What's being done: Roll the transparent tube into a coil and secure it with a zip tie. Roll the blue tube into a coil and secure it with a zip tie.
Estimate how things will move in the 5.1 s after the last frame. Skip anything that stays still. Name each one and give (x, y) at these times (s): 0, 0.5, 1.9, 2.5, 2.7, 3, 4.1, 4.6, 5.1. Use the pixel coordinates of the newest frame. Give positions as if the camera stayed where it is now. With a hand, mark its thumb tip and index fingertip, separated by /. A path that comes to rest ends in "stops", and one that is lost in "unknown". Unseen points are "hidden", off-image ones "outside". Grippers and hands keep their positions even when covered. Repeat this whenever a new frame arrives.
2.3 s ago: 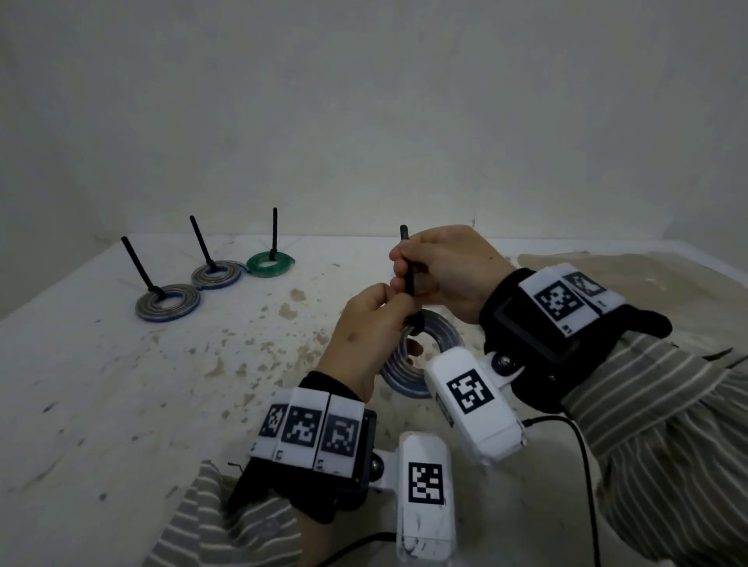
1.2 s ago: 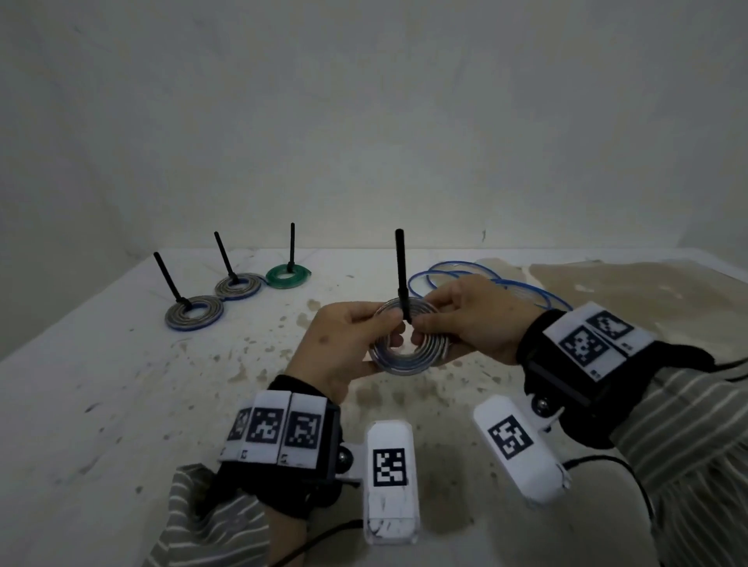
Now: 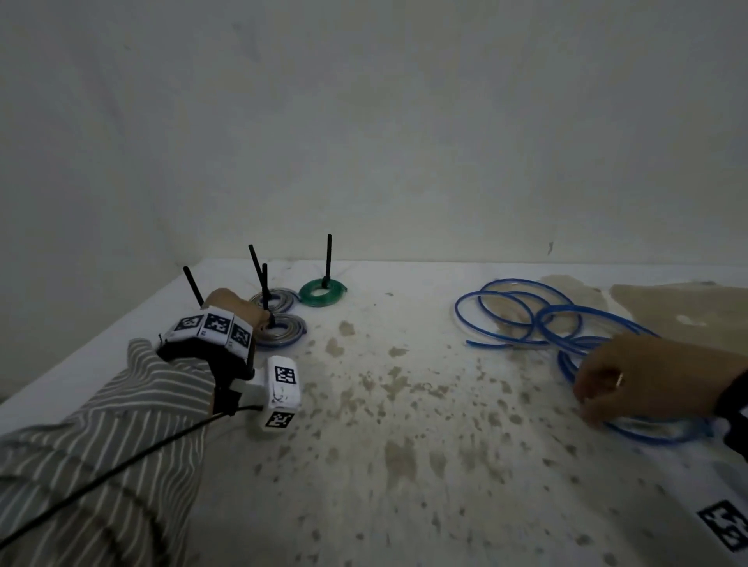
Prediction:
blue tube: (590, 330) (598, 350) (497, 378) (490, 360) (506, 363) (489, 342) (498, 388) (504, 435) (492, 404)
left hand: (269, 317)/(251, 312) (404, 314)/(388, 301) (412, 297)/(419, 292) (413, 327)/(439, 339) (460, 366)/(465, 346) (449, 337)/(451, 334) (511, 397)/(500, 332) (487, 417)/(501, 374) (465, 375)/(475, 377)
right hand: (568, 413)/(579, 406) (601, 379)/(584, 377) (514, 354)/(497, 323) (518, 349)/(512, 349) (531, 331)/(526, 332) (493, 348)/(478, 358) (491, 361)/(489, 361) (473, 397)/(478, 380) (492, 372)/(490, 379)

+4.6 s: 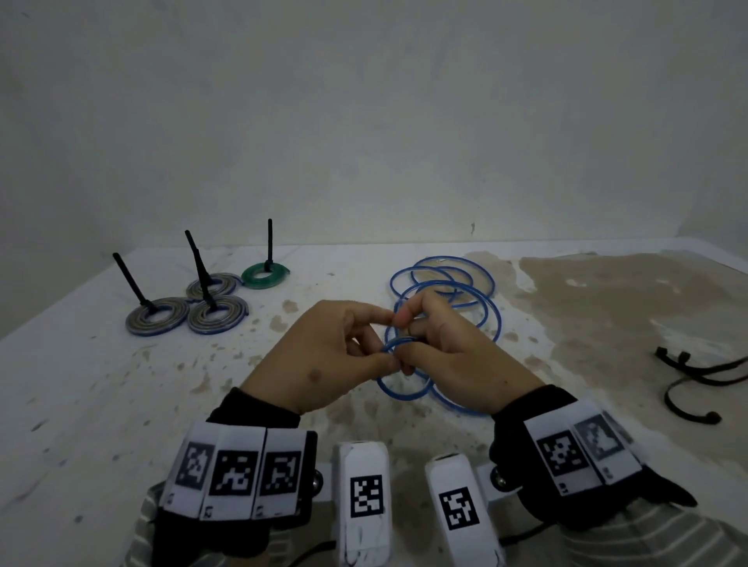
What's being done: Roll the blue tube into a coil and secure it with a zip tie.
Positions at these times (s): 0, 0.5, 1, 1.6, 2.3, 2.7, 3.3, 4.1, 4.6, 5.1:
blue tube: (407, 360) (399, 338) (407, 362) (405, 343) (420, 313) (406, 303) (420, 323) (403, 286) (404, 322) (383, 283)
left hand: (403, 358)/(413, 322) (386, 326)/(393, 327) (405, 353)/(418, 346) (393, 328)/(400, 336) (422, 322)/(430, 327) (395, 303)/(396, 308) (410, 322)/(412, 303) (402, 303)/(408, 312) (389, 306)/(398, 280) (364, 273)/(342, 243)
right hand: (393, 344)/(395, 328) (406, 322)/(403, 325) (403, 331)/(393, 334) (419, 309)/(415, 315) (426, 286)/(423, 318) (423, 286)/(415, 297) (424, 290)/(403, 303) (417, 266)/(396, 273) (407, 293)/(392, 307) (406, 287)/(393, 281)

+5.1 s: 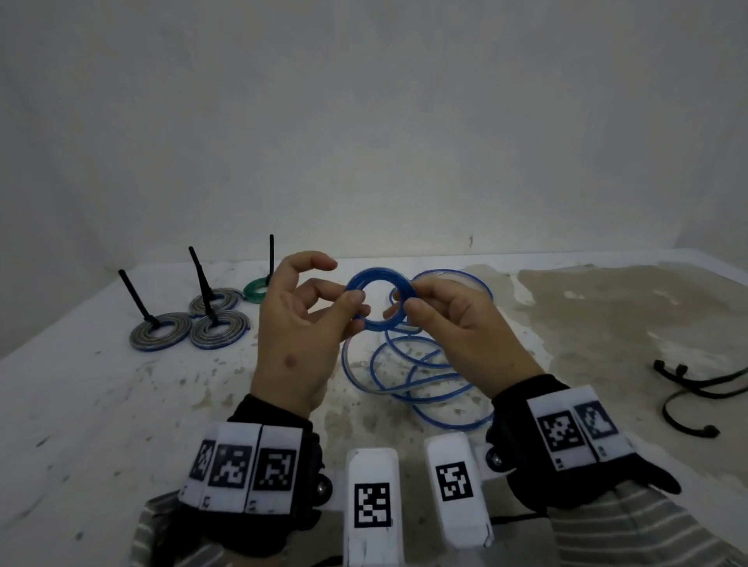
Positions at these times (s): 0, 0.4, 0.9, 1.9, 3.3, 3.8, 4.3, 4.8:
blue tube: (380, 299) (404, 300) (399, 271) (394, 258) (376, 314) (376, 313) (386, 321) (381, 321)
left hand: (361, 290)/(340, 261) (395, 310)/(394, 296) (387, 260)/(393, 257) (382, 252)/(382, 250) (367, 328)/(363, 328) (373, 325)/(371, 325) (384, 343)/(380, 340) (383, 342)/(380, 335)
right hand: (402, 303)/(390, 298) (421, 274)/(399, 278) (397, 238)/(391, 238) (403, 243)/(398, 245) (410, 303)/(386, 298) (409, 300)/(392, 295) (416, 305)/(397, 302) (406, 308)/(389, 306)

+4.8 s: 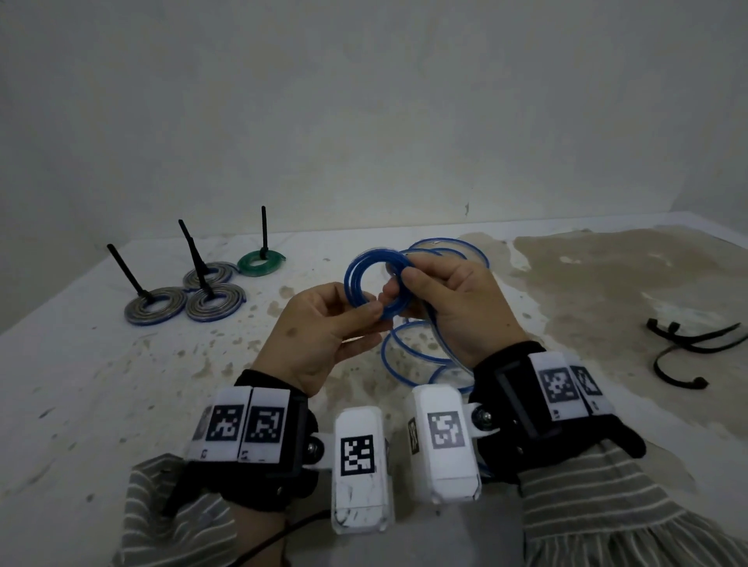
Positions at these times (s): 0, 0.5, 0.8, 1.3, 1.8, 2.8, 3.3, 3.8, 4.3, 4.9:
blue tube: (378, 284) (376, 324) (374, 291) (384, 311) (374, 284) (384, 285) (401, 326) (397, 288) (388, 286) (416, 353)
left hand: (380, 306)/(377, 299) (374, 311)/(384, 304) (356, 281)/(359, 282) (376, 300)/(371, 266) (368, 287)/(355, 240) (369, 281)/(372, 280) (383, 319)/(389, 312) (394, 309)/(399, 309) (366, 290)/(371, 287) (407, 355)/(419, 307)
right hand: (402, 270)/(385, 268) (378, 299)/(358, 293) (401, 272)/(381, 270) (394, 285)/(376, 274) (402, 261)/(381, 268) (411, 247)/(385, 267) (394, 276)/(380, 288) (422, 246)/(401, 278) (408, 244)/(386, 281) (381, 288)/(398, 310)

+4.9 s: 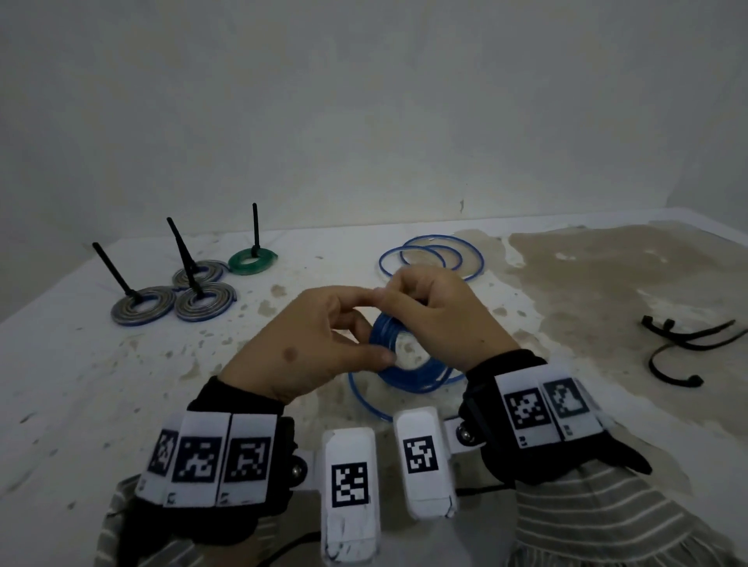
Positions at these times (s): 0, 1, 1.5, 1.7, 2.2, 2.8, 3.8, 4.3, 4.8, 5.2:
blue tube: (408, 353) (388, 311) (387, 307) (383, 316) (389, 307) (396, 329) (386, 316) (378, 300) (380, 326) (382, 326)
left hand: (398, 356)/(410, 306) (378, 304)/(380, 295) (383, 311)/(378, 275) (371, 301)/(377, 289) (379, 314)/(381, 288) (377, 305)/(375, 259) (376, 302)/(346, 236) (363, 288)/(339, 246) (351, 280)/(376, 266) (358, 280)/(395, 281)
right hand: (371, 287)/(389, 310) (395, 255)/(381, 264) (400, 253)/(383, 295) (384, 258)/(378, 303) (399, 252)/(391, 300) (387, 263)/(389, 295) (403, 254)/(392, 310) (397, 259)/(389, 299) (382, 288)/(381, 320) (384, 287)/(398, 319)

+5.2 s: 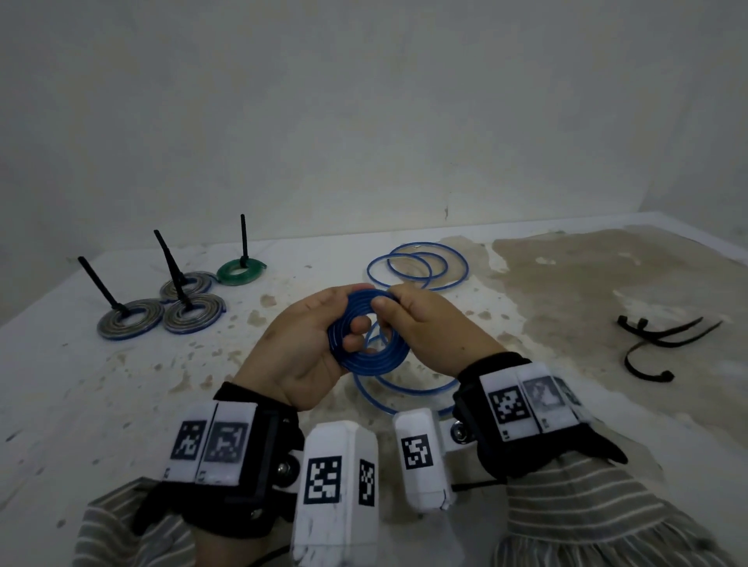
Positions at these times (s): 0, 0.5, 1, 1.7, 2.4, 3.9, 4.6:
blue tube: (369, 333) (386, 347) (383, 350) (349, 335) (358, 346) (337, 341) (342, 346)
black zip tie: (630, 365) (650, 374) (613, 325) (358, 376) (361, 338) (322, 290) (320, 303)
left hand: (346, 289)/(381, 289) (367, 302)/(399, 302) (363, 308)/(395, 307) (320, 296)/(349, 294) (332, 303)/(362, 293) (336, 284)/(345, 306) (346, 297)/(352, 289)
right hand: (370, 295)/(385, 325) (604, 351)/(639, 352) (612, 333)/(618, 332) (405, 382)/(401, 377) (393, 326)/(383, 332) (352, 293)/(343, 285) (351, 266)/(348, 281)

